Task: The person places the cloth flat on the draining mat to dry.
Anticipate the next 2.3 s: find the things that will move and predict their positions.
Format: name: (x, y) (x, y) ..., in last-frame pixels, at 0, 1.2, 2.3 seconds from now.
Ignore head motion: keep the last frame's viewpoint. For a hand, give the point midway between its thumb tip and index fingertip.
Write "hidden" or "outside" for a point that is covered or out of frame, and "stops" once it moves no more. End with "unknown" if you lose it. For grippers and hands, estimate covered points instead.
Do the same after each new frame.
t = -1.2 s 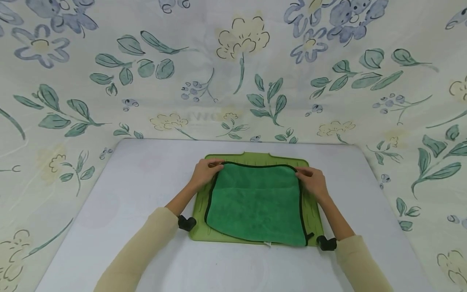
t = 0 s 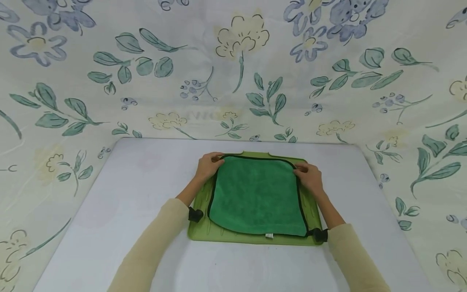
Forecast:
left hand: (213, 157) (202, 185) (202, 207)
right hand: (282, 167) (293, 204) (290, 223)

